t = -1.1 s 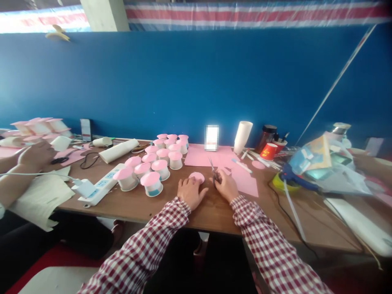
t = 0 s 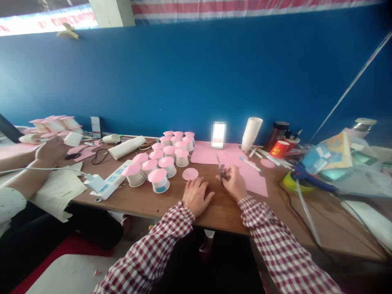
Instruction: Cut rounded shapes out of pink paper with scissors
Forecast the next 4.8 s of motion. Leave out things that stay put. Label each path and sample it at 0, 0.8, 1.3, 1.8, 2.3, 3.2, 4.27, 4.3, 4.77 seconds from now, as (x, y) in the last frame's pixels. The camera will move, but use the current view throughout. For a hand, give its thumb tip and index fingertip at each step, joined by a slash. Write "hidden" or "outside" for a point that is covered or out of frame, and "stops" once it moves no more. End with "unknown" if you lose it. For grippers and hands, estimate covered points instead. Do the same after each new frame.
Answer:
black-handled scissors: (222, 172) (217, 168) (217, 169) (219, 169) (214, 174) (216, 170) (213, 167) stops
left hand: (213, 192)/(210, 183) (215, 171)/(216, 174) (215, 171)/(216, 174) (219, 173)/(219, 171) (207, 187)/(200, 175) (206, 180)/(203, 176) (205, 184)/(207, 178) (205, 185)/(207, 179) (186, 189)/(185, 178)
right hand: (220, 175)/(225, 170) (218, 177)/(217, 168) (218, 177)/(216, 169) (220, 176)/(218, 168) (216, 181)/(214, 174) (219, 178)/(218, 180) (218, 177)/(215, 173) stops

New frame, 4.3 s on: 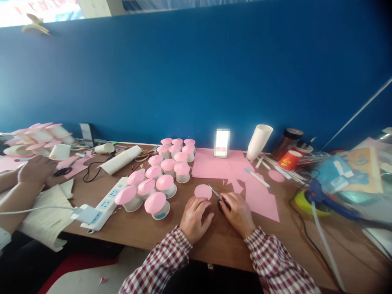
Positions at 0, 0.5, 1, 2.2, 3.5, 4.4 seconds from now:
black-handled scissors: (219, 198) (220, 198) (220, 198) (219, 198) (227, 203) (227, 203)
paper cup with pink lid: (157, 206) (157, 206) (157, 206) (163, 133) (166, 136) (166, 136)
left hand: (210, 213)/(212, 204) (189, 221)/(186, 211) (165, 211)/(147, 203) (167, 134)/(160, 136) (281, 270)/(286, 249) (208, 161)/(209, 154)
right hand: (223, 200)/(220, 195) (223, 200)/(220, 195) (223, 201)/(220, 195) (223, 202)/(219, 196) (198, 199)/(197, 185) unknown

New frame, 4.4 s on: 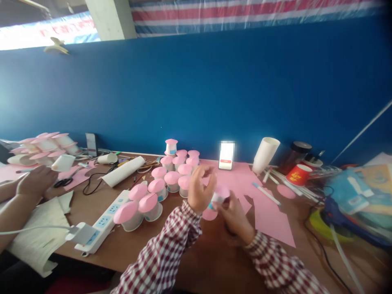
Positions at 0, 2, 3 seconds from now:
paper cup with pink lid: (150, 207) (150, 207) (179, 158)
left hand: (216, 177)/(217, 170) (210, 182)/(212, 184) unknown

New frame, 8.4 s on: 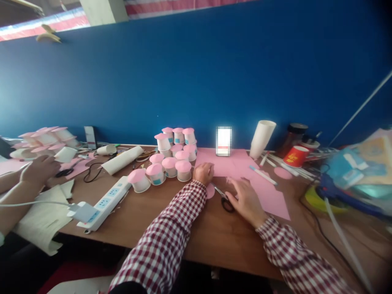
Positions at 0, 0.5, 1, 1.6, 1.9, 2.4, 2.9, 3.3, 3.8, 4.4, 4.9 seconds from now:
black-handled scissors: (224, 198) (224, 197) (226, 197) (228, 193) (234, 183) (275, 168) (267, 167) (263, 168) (260, 169) (255, 170) (244, 190)
square of pink paper: hidden hidden hidden hidden hidden hidden hidden (245, 165) (244, 163) (210, 153) (213, 157)
curved pink paper scrap: hidden (249, 184) (249, 184) (249, 184) (251, 187) (253, 193) (256, 211) stops
left hand: (212, 167)/(214, 166) (213, 175)/(212, 173) (208, 195)/(207, 188) (202, 191)/(208, 187) (204, 189)/(208, 184) (237, 179)/(236, 177) (242, 165)/(238, 160) (239, 163)/(237, 154) (235, 159)/(236, 156) (203, 161)/(202, 156) (209, 166)/(206, 165)
right hand: (230, 192)/(227, 179) (223, 201)/(224, 195) (228, 197)/(226, 195) (234, 196)/(230, 193) (237, 185)/(233, 178) (279, 166)/(279, 163) (265, 170)/(268, 163) (261, 172)/(262, 163) (257, 171)/(258, 165) (254, 173)/(252, 165) (242, 187)/(238, 185)

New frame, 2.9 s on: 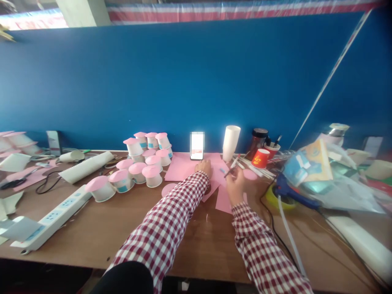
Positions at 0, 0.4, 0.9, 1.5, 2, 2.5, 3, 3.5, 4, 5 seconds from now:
black-handled scissors: (232, 169) (229, 169) (226, 171) (219, 172) (208, 192) (205, 190) (206, 188) (206, 188) (211, 186) (209, 184)
square of pink paper: hidden (216, 167) (212, 165) (177, 157) (180, 160) (179, 164) (182, 168) (178, 165) (179, 167) (190, 178)
left hand: (213, 167)/(211, 163) (211, 166)/(209, 157) (204, 162)/(206, 159) (170, 165)/(169, 160) (175, 170)/(172, 169) (174, 170)/(173, 170) (176, 172)/(175, 169) (172, 170)/(171, 169) (173, 171)/(172, 170) (184, 176)/(184, 176)
right hand: (228, 172)/(232, 165) (226, 173)/(228, 165) (222, 173)/(224, 167) (217, 175)/(218, 167) (205, 189)/(204, 187) (203, 189)/(203, 186) (204, 186)/(204, 187) (204, 182)/(205, 185) (210, 180)/(210, 183) (206, 179)/(209, 171)

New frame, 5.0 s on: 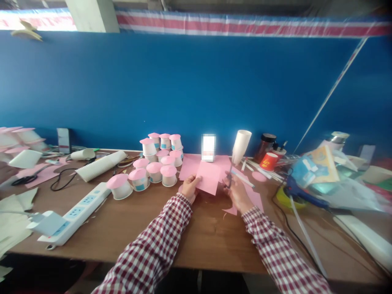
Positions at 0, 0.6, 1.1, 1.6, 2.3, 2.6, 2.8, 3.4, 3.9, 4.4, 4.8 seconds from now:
black-handled scissors: (228, 183) (224, 183) (226, 182) (225, 182) (222, 183) (216, 188) stops
square of pink paper: (208, 177) (210, 181) (212, 178) (213, 178) (202, 175) stops
left hand: (203, 176)/(202, 175) (207, 180)/(206, 179) (203, 175)/(203, 175) (211, 183)/(209, 180) (204, 175)/(201, 175) (200, 173)/(197, 172) (201, 174)/(199, 173) stops
right hand: (224, 179)/(225, 172) (218, 184)/(220, 177) (222, 181)/(223, 178) (219, 184)/(221, 178) (216, 185)/(218, 179) (211, 192)/(211, 187) stops

